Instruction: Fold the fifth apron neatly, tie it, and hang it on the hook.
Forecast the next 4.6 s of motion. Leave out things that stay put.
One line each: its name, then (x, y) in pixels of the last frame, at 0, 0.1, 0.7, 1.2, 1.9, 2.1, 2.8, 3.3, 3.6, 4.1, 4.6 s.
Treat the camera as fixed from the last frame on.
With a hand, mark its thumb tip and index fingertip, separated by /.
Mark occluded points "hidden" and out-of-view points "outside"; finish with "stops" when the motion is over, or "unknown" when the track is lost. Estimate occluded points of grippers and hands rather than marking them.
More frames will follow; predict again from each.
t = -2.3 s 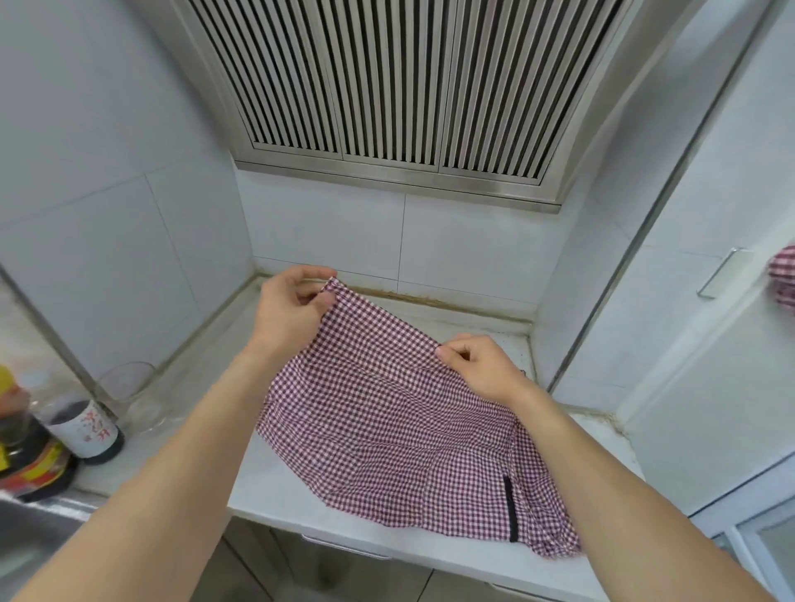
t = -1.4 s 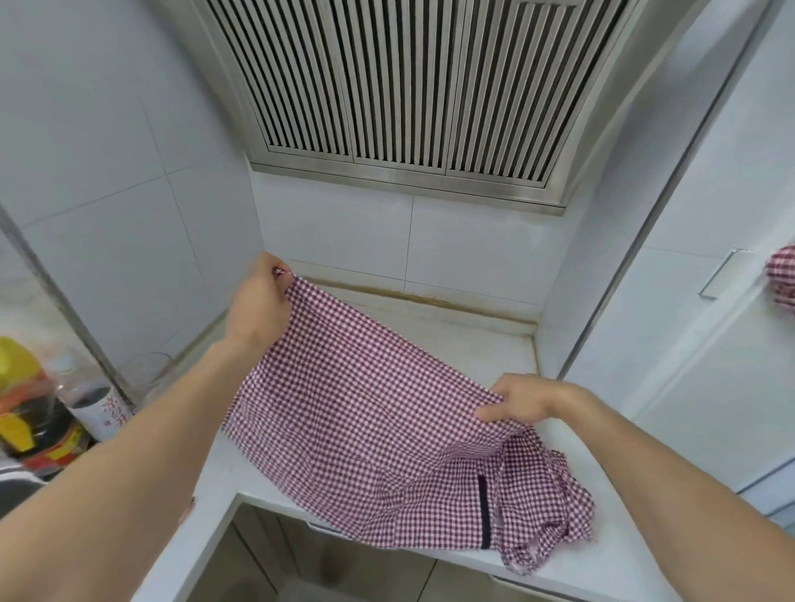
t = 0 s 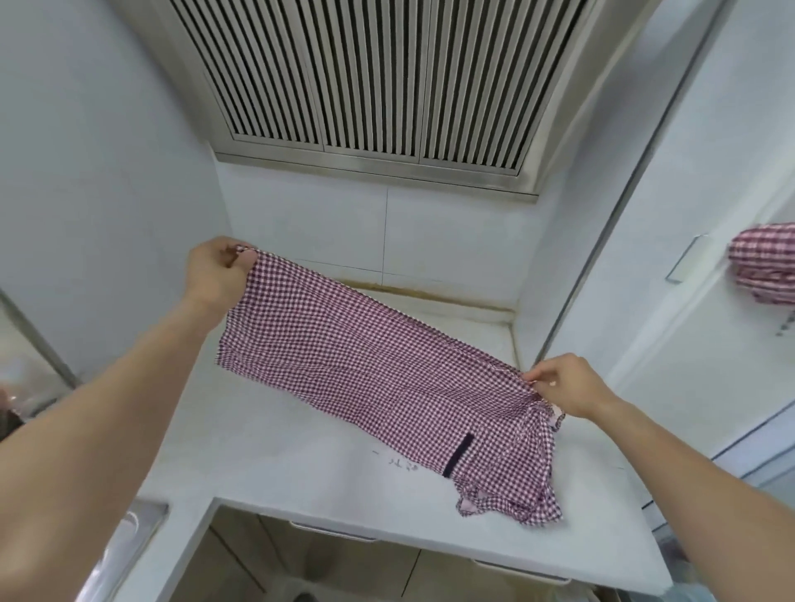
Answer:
red and white checkered apron: (397, 385) (390, 388) (430, 369) (426, 463) (360, 458) (364, 467) (382, 476) (375, 459) (378, 452) (365, 449) (353, 444)
left hand: (248, 251)/(252, 250) (248, 243)/(252, 242) (235, 234)/(236, 233) (219, 359)/(209, 362) (236, 345)/(230, 342) (300, 374)/(294, 353) (393, 470)/(369, 411) (438, 470)/(403, 414) (435, 473)/(402, 415) (426, 471)/(393, 413) (413, 476)/(387, 414)
right hand: (538, 388)/(523, 385) (533, 404)/(520, 399) (578, 341)/(582, 330) (592, 441)/(593, 457) (476, 410)/(481, 419) (465, 412)/(468, 423) (506, 444)/(506, 448) (514, 452)/(515, 459) (520, 424)/(515, 437) (523, 412)/(518, 409) (520, 370)/(521, 375)

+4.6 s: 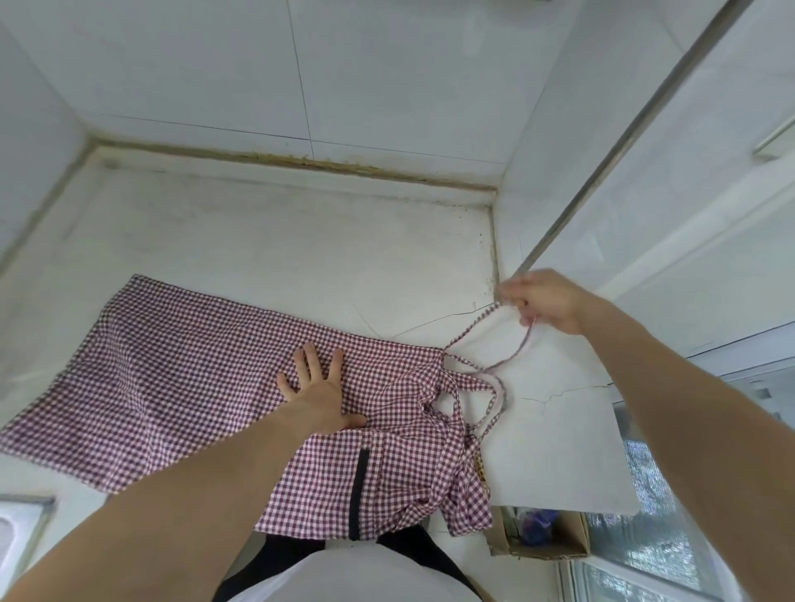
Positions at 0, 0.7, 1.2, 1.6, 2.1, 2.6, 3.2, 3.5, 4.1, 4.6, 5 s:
red and white checkered apron: (283, 403) (277, 407) (277, 406) (268, 410) (272, 409) (268, 411) (270, 413) (271, 414) (274, 410) (287, 394) (292, 384)
left hand: (365, 422)/(330, 349) (359, 424)/(324, 350) (358, 425)/(325, 351) (357, 417)/(314, 349) (355, 414)/(314, 347) (350, 407)/(305, 347) (347, 404)/(299, 344) (345, 402)/(296, 344) (418, 439)/(351, 389) (397, 461)/(341, 372) (387, 467)/(343, 371)
right hand: (500, 293)/(501, 298) (436, 370)/(442, 373) (486, 260)/(485, 237) (418, 358)/(441, 362) (490, 401)/(490, 401) (499, 436)/(497, 423) (518, 402)/(517, 404) (538, 370)/(542, 361) (466, 457)/(491, 371) (581, 398)/(576, 394) (623, 373)/(601, 386)

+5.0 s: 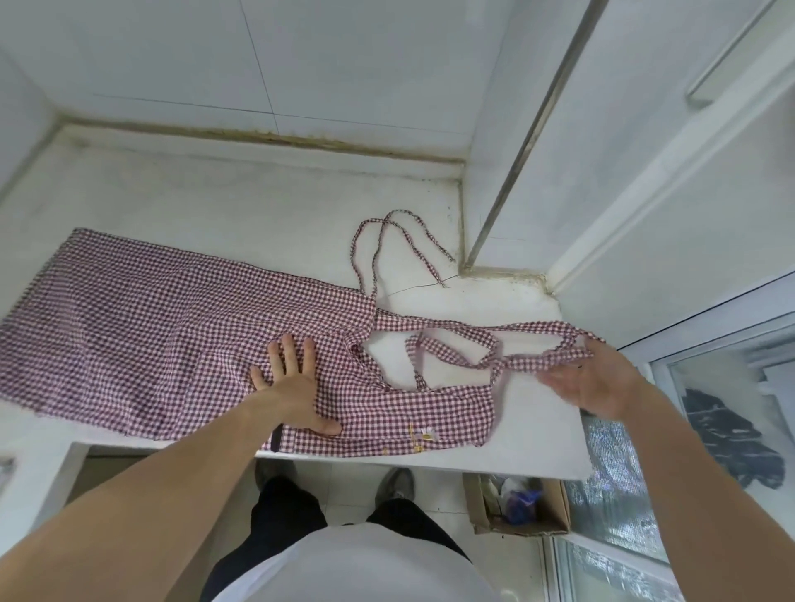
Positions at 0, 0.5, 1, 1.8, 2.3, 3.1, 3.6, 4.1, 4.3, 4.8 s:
red and white checkered apron: (242, 350) (246, 351) (257, 362) (249, 357) (255, 358) (253, 370) (258, 368) (260, 368) (281, 369) (276, 366)
left hand: (340, 433)/(301, 340) (345, 430)/(300, 340) (364, 424)/(305, 344) (339, 419)/(288, 336) (361, 375)/(332, 324) (360, 416)/(340, 326) (354, 418)/(335, 326) (370, 413)/(340, 324) (400, 399)/(365, 316) (279, 353)/(258, 319)
right hand: (578, 339)/(556, 352) (581, 320)/(590, 300) (449, 415)/(468, 374) (515, 353)/(555, 377) (447, 364)/(446, 355) (546, 343)/(552, 317) (543, 334)/(537, 329) (568, 340)/(571, 324) (576, 337)/(596, 322) (335, 420)/(361, 352)

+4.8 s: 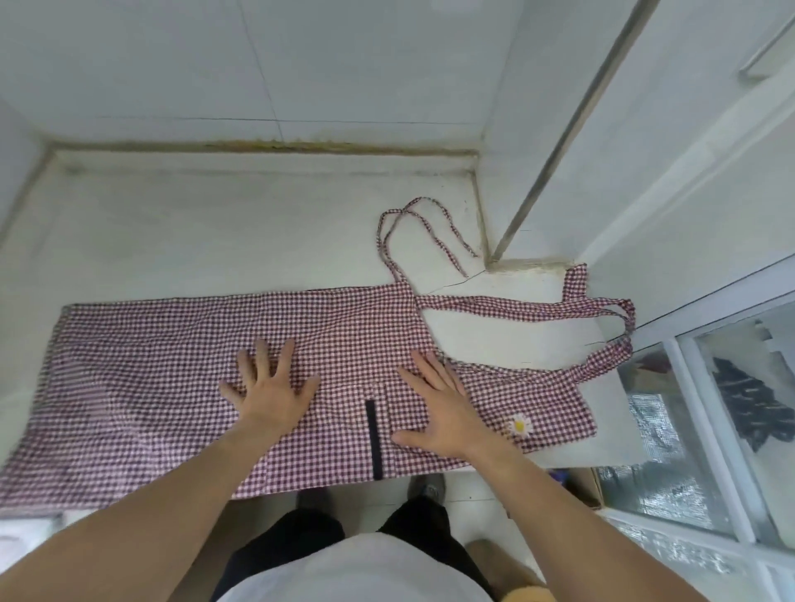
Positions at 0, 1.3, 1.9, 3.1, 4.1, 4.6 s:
red and white checkered apron: (317, 385) (329, 375) (321, 373) (322, 375) (333, 352) (336, 352)
left hand: (316, 370)/(289, 337) (112, 399)/(104, 419) (280, 433)/(281, 374) (176, 428)/(203, 399) (156, 327)/(135, 340) (119, 321)/(108, 338)
right hand: (388, 435)/(401, 361) (307, 418)/(345, 353) (306, 417)/(344, 352) (411, 450)/(388, 399) (375, 315)/(403, 315) (377, 306)/(406, 311)

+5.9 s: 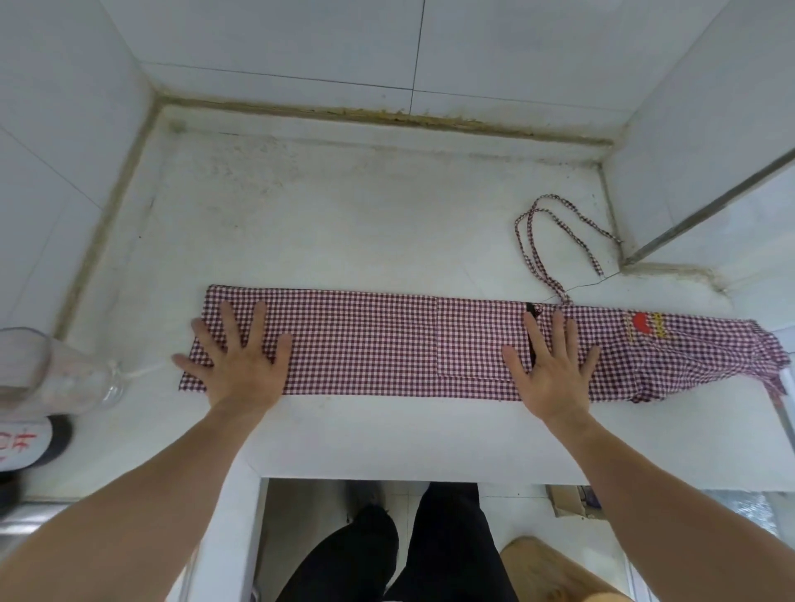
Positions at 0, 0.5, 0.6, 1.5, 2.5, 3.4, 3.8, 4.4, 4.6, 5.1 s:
red and white checkered apron: (450, 349) (405, 356) (389, 356) (405, 358) (453, 361) (478, 362) (467, 363) (492, 364) stops
left hand: (286, 334)/(255, 303) (420, 339)/(415, 301) (432, 355)/(423, 321) (524, 380)/(501, 333) (507, 362)/(478, 323) (507, 362)/(478, 323) (521, 366)/(490, 324) (583, 377)/(519, 328) (582, 378)/(518, 329) (566, 377)/(519, 328)
right hand: (509, 346)/(533, 313) (431, 362)/(462, 325) (424, 370)/(446, 322) (579, 380)/(588, 339) (722, 408)/(723, 372) (781, 374)/(772, 375) (766, 396)/(779, 395) outside (794, 372)/outside outside

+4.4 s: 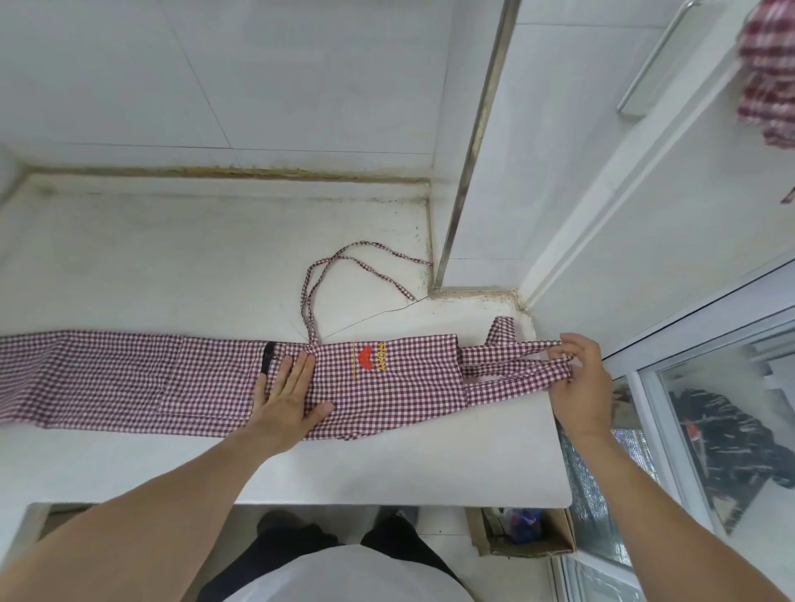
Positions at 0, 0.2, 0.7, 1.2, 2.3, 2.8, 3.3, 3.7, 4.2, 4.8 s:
red and white checkered apron: (230, 386) (228, 388) (232, 386) (233, 388) (260, 403) (246, 405) (243, 427) (247, 456) (235, 431) (230, 425)
left hand: (332, 396)/(307, 352) (331, 397)/(306, 353) (331, 397)/(306, 352) (335, 395)/(305, 353) (238, 414)/(230, 374) (225, 457)/(197, 381) (187, 513)/(197, 413) (135, 509)/(180, 461) (82, 433)/(88, 424) (11, 426)/outside
right hand: (560, 382)/(558, 344) (553, 384)/(556, 345) (572, 399)/(557, 384) (563, 416)/(561, 397) (381, 408)/(394, 366) (261, 443)/(288, 385) (238, 507)/(288, 413) (291, 528)/(295, 461) (281, 438)/(311, 439) (285, 418)/(330, 406)

